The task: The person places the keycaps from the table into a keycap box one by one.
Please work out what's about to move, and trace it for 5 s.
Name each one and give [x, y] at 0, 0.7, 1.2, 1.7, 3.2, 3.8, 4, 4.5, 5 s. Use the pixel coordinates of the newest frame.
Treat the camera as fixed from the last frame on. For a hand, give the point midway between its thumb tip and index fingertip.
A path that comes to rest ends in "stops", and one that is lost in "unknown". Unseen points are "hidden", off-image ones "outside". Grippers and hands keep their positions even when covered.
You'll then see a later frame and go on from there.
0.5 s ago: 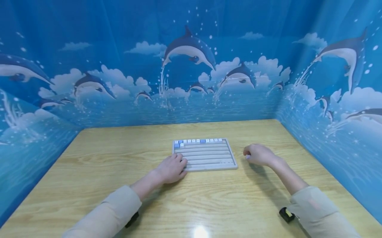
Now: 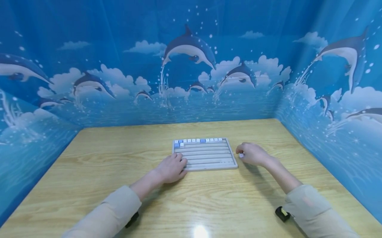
small white keycap: [241, 155] [232, 150] [223, 148] [215, 146] [195, 144] [190, 142] [189, 142] [187, 144] [186, 144]
right hand: [239, 155] [230, 151] [220, 150] [212, 147] [193, 145] [189, 144] stops

